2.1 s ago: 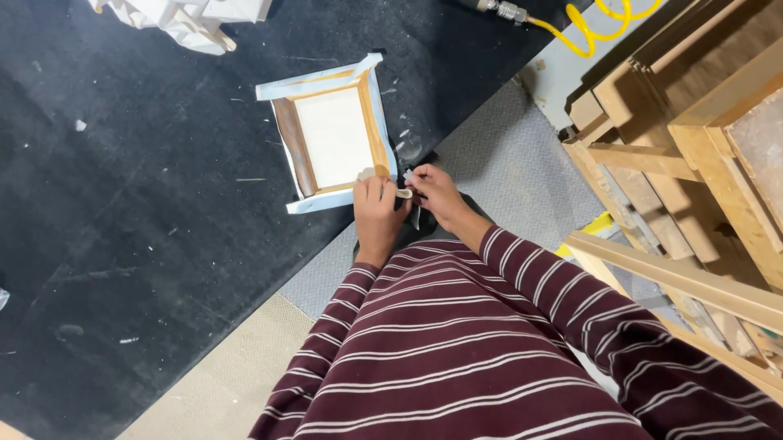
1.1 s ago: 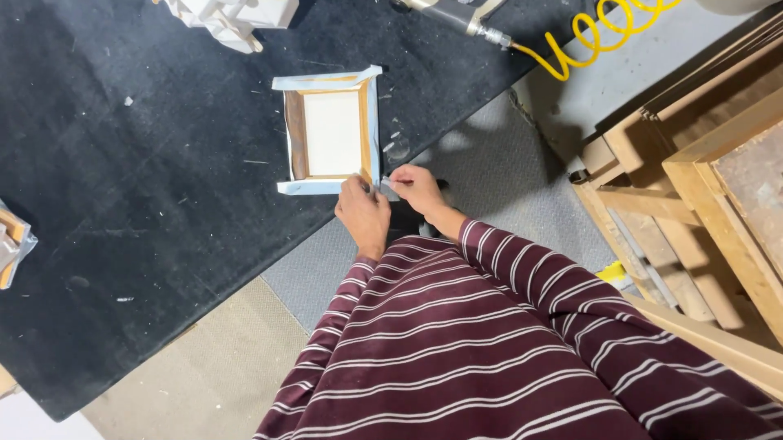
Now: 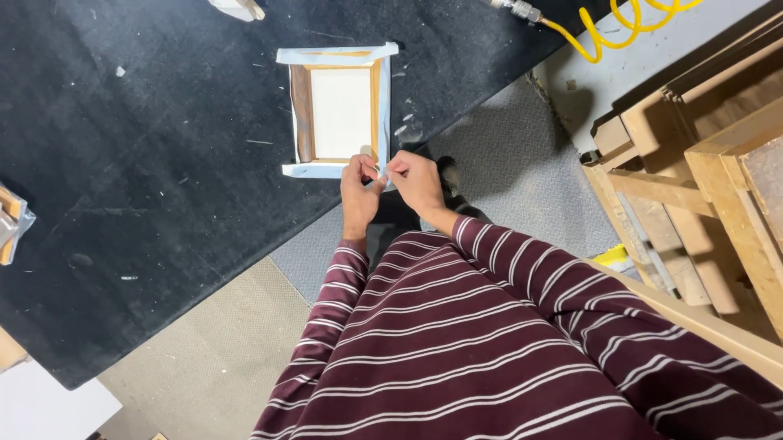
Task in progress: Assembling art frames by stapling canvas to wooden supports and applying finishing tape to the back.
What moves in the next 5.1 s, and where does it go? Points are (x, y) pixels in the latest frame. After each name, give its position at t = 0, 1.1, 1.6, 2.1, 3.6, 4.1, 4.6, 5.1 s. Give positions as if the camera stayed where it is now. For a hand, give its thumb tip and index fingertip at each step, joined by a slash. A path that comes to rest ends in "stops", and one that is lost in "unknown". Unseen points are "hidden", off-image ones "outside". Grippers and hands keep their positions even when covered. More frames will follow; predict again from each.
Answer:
small canvas on wooden frame: (339, 112) (338, 109) (340, 116) (338, 112) (340, 128) (341, 120) (343, 105) (343, 107)
small razor blade: (385, 172) (385, 170) (415, 159) (433, 150) (420, 101) (413, 93) (405, 60) (404, 62)
left hand: (388, 180)/(374, 167) (384, 179)/(375, 169) (356, 179)/(354, 169) (396, 160)/(376, 147) (397, 95)/(387, 93) (399, 82)/(390, 81) (400, 55)/(396, 54) (399, 50)/(394, 52)
right hand: (388, 175)/(386, 168) (393, 178)/(389, 171) (418, 167)/(409, 150) (435, 155)/(432, 140) (419, 107)/(423, 94) (405, 90)/(408, 83) (403, 59)/(403, 52) (406, 62)/(404, 56)

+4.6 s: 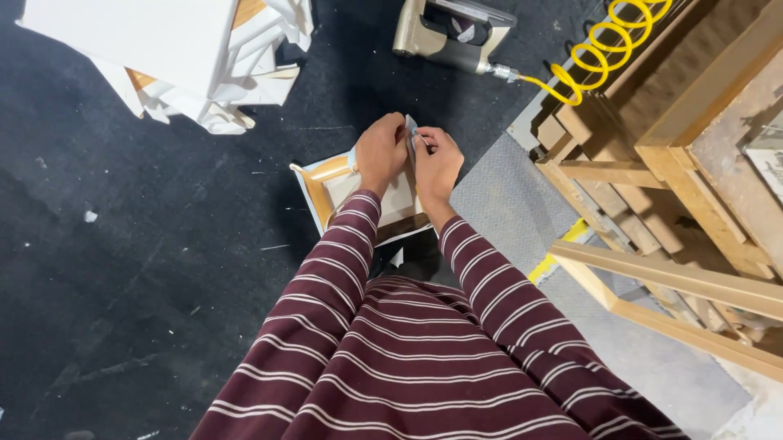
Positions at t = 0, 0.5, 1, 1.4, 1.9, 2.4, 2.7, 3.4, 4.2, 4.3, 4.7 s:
small canvas on wooden frame: (362, 191) (362, 192) (364, 193) (362, 190) (363, 190) (363, 187) (366, 184) (373, 192) (374, 202) stops
small razor blade: (420, 139) (415, 140) (423, 157) (425, 173) (431, 190) (438, 213) (450, 234) (467, 208) (445, 200) stops
left hand: (408, 133)/(404, 133) (406, 129)/(403, 133) (406, 128)/(404, 132) (401, 127)/(403, 136) (398, 129)/(400, 136) (401, 125)/(404, 134) (404, 121)/(405, 126) (446, 219)/(433, 221) (438, 222)/(436, 232) (437, 211)/(431, 222) (428, 200)/(429, 211)
right hand: (417, 139)/(416, 133) (416, 139)/(414, 135) (422, 156)/(421, 151) (430, 177)/(424, 176) (432, 194)/(429, 189) (439, 215)/(434, 211) (453, 237)/(449, 237) (468, 213)/(466, 203) (446, 205)/(446, 194) stops

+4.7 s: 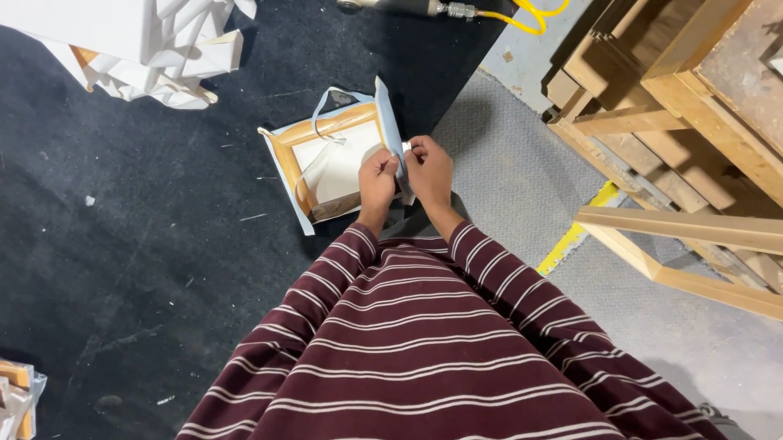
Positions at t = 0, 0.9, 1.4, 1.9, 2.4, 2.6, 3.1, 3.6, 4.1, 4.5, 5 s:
small canvas on wooden frame: (336, 161) (333, 158) (336, 160) (328, 175) stops
small razor blade: (406, 147) (403, 147) (401, 129) (405, 146) (392, 144) (389, 142) (389, 151) (389, 155) (436, 129) (415, 143) (408, 137)
left hand: (394, 156)/(396, 167) (392, 156)/(395, 166) (393, 160)/(397, 171) (375, 189)/(374, 200) (381, 145)/(378, 158) (384, 149)/(382, 163) (388, 154)/(388, 167) (390, 155)/(392, 166) (388, 155)/(389, 169) (399, 162)/(398, 170) (401, 161)/(403, 167)
right hand: (408, 154)/(407, 146) (401, 150)/(405, 144) (401, 133)/(404, 130) (406, 145)/(407, 140) (392, 146)/(391, 140) (389, 144)/(388, 139) (390, 147)/(392, 143) (390, 148)/(394, 146) (428, 140)/(430, 136) (410, 147)/(410, 142) (411, 139)/(412, 137)

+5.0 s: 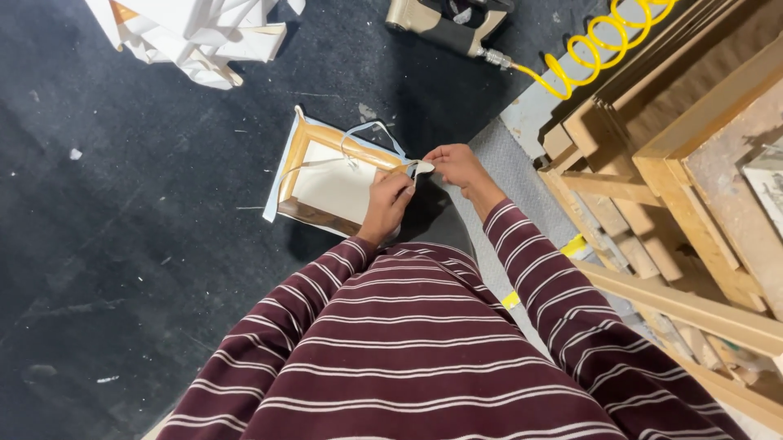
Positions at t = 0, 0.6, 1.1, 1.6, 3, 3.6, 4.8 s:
small canvas on wooden frame: (335, 180) (347, 165) (346, 170) (361, 173) stops
small razor blade: (422, 161) (447, 142) (448, 154) (435, 170) (424, 179) (423, 175) (450, 175)
trimmed canvas strip: (358, 128) (358, 128) (358, 128) (507, 163) (488, 183) (480, 174) (351, 258)
left hand: (415, 185)/(414, 191) (411, 197)/(406, 200) (428, 172)/(411, 178) (432, 183)/(423, 186) (417, 186)/(416, 190) (417, 176)/(420, 182) (290, 234)/(303, 246)
right hand: (425, 165)/(426, 162) (451, 141)/(449, 141) (455, 155)/(453, 152) (443, 170)/(440, 160) (424, 179)/(416, 173) (424, 172)/(415, 166) (456, 172)/(449, 166)

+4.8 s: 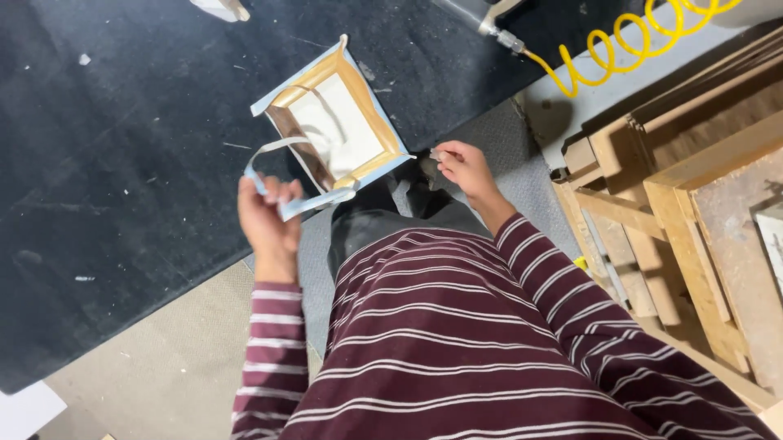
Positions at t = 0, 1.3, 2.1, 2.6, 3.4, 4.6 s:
small canvas on wooden frame: (332, 126) (332, 114) (331, 106) (335, 103) (294, 137) (296, 138)
small razor blade: (434, 155) (370, 173) (342, 181) (371, 197) (379, 185) (371, 175)
trimmed canvas strip: (272, 193) (307, 175) (324, 160) (338, 148) (307, 200) (315, 191)
left hand: (249, 171)/(260, 186) (318, 190)/(316, 184) (322, 180)/(321, 176) (330, 176)/(340, 157) (369, 176)/(367, 172) (369, 172)/(368, 175)
right hand: (441, 153)/(436, 146) (375, 175)/(371, 169) (344, 189)/(349, 178) (370, 204)/(376, 196) (377, 192)/(385, 184) (368, 178)/(373, 174)

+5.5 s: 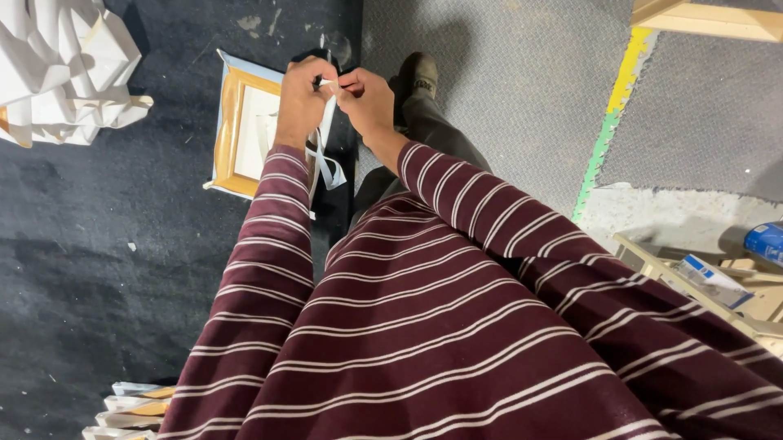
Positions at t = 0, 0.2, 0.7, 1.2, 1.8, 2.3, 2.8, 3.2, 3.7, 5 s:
small razor blade: (338, 87) (336, 91) (335, 92) (333, 91) (330, 93) (329, 93) (341, 100) (350, 105) hidden hidden
trimmed canvas strip: (323, 152) (321, 153) (322, 153) (321, 153) (322, 155) (322, 156) (312, 151) (312, 144) (288, 137) (164, 203)
left hand: (332, 90)/(334, 89) (329, 90)/(334, 86) (328, 86)/(332, 85) (328, 82)/(331, 84) (325, 83)/(328, 86) (323, 81)/(326, 83) (321, 58)/(323, 61) (230, 77)/(228, 80) (295, 145)/(296, 148) (134, 205)/(193, 184)
right hand: (332, 87)/(336, 91) (340, 98)/(337, 92) (334, 95)/(335, 94) (338, 100)/(333, 96) (331, 99)/(324, 94) (328, 95)/(323, 95) (303, 112)/(312, 118) (356, 103)/(348, 92) outside outside

